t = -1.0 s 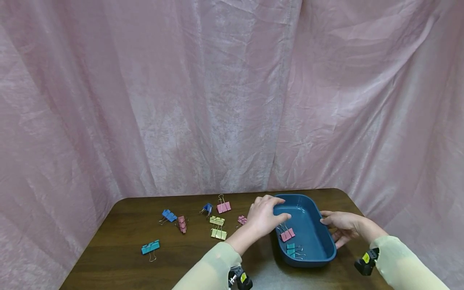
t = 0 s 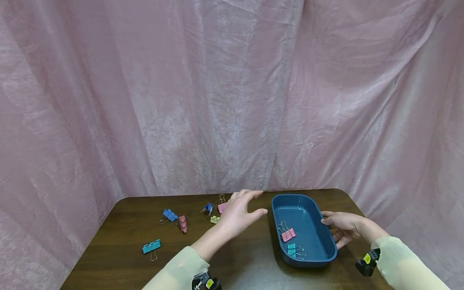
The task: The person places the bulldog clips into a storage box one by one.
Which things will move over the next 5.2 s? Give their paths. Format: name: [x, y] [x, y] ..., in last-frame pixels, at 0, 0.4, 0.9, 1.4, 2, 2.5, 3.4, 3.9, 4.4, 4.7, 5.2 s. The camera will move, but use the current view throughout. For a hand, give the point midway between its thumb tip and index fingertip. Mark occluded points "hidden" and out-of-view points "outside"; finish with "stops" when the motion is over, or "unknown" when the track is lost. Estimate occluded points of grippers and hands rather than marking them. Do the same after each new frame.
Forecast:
left hand: [262, 200] [245, 199] [215, 200] [188, 196] [177, 206] [178, 214] [179, 217] [180, 218] [181, 217] [182, 216] [184, 212]

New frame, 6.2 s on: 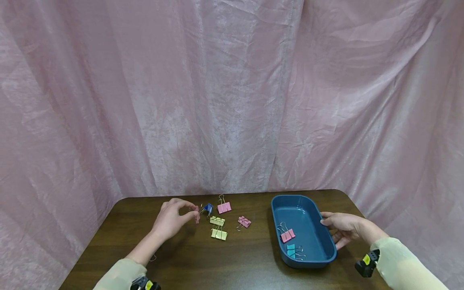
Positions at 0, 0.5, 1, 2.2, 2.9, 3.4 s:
pink bulldog clip: [196, 214] [205, 214] [216, 212] [245, 215] [267, 218] [281, 222]
left hand: [195, 210] [204, 209] [215, 209] [244, 212] [265, 214] [280, 218]

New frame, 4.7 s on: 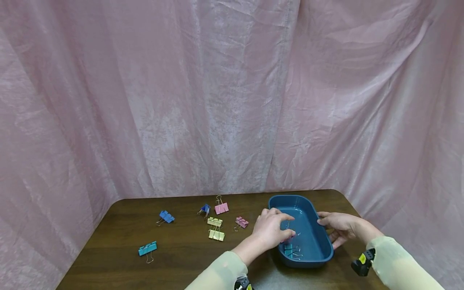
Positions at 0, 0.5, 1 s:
left hand: [292, 225] [280, 220] [266, 216]

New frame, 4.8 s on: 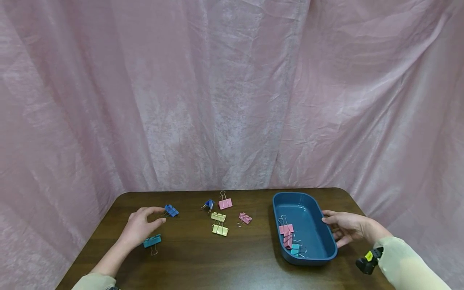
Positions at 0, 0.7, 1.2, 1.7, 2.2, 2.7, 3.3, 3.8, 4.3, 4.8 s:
teal bulldog clip: [152, 241] [152, 241] [152, 241] [153, 242] [154, 242] [155, 242] [150, 246] [155, 243] [162, 239] [171, 237]
left hand: [164, 214] [157, 227] [150, 234] [147, 243] [148, 242] [151, 241] [149, 238] [153, 234] [161, 230] [169, 229]

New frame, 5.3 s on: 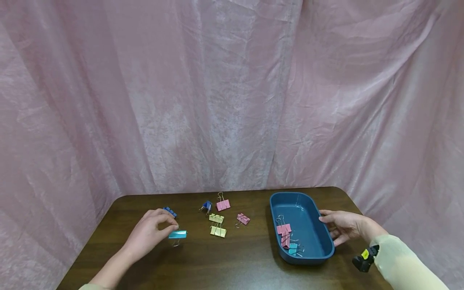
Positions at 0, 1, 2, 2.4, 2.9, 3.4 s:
teal bulldog clip: [178, 234] [215, 226] [247, 221] [257, 222] [264, 221] [273, 217]
left hand: [176, 228] [214, 218] [247, 213] [258, 214] [264, 212] [274, 208]

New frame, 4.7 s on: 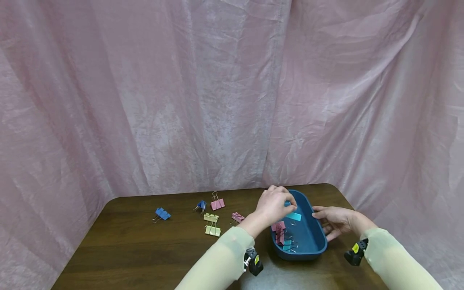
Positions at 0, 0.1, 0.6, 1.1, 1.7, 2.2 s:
teal bulldog clip: [294, 216] [294, 217] [295, 219] [297, 220] [292, 233] [292, 233]

